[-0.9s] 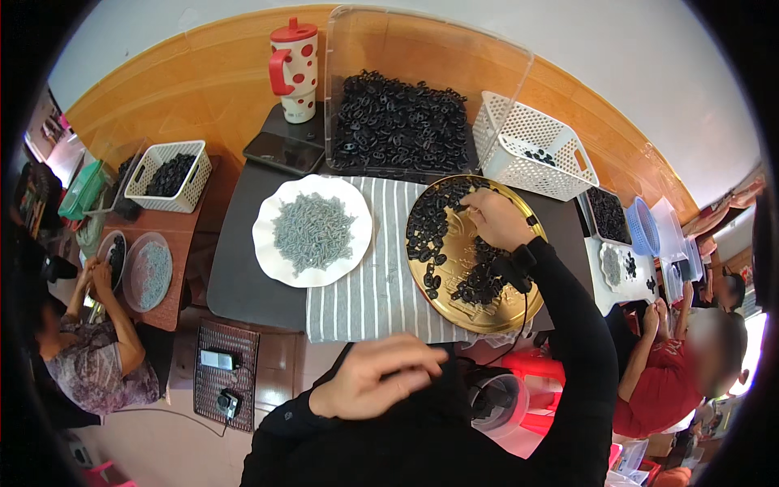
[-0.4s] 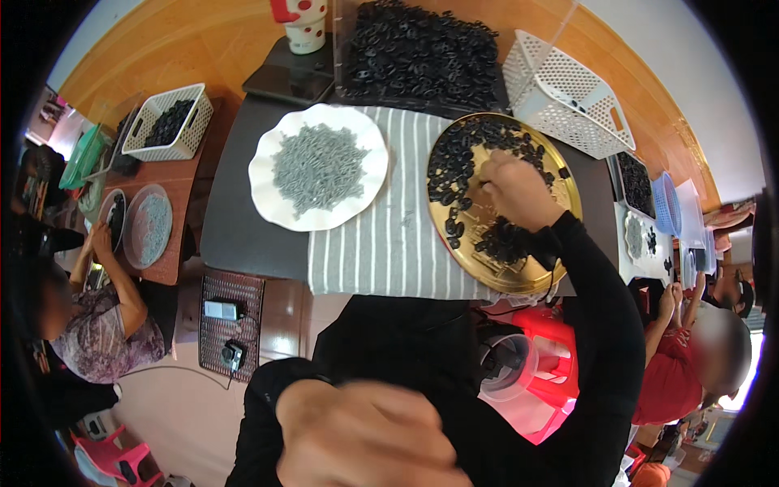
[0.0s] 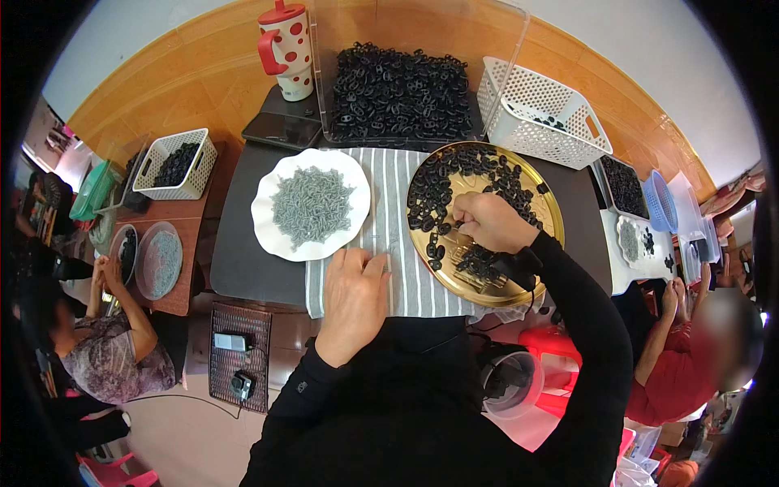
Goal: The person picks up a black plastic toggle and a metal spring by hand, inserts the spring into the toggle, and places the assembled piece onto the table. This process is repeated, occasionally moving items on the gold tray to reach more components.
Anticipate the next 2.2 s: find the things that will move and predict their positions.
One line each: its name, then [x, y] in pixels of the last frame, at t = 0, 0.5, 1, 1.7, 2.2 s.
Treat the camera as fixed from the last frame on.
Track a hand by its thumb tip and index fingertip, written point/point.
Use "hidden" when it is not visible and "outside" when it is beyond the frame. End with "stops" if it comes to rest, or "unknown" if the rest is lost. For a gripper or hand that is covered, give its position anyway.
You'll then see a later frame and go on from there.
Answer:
black plastic toggle: [459, 224] [467, 271] [427, 305] [425, 313] hidden
left hand: [384, 277]/[384, 263] [386, 276]/[387, 270] [413, 301]/[420, 300] [415, 309]/[419, 311] [415, 312]/[416, 314]
right hand: [465, 228]/[464, 220] [474, 274]/[474, 272] [434, 303]/[431, 296] [434, 309]/[430, 305] [433, 309]/[429, 306]

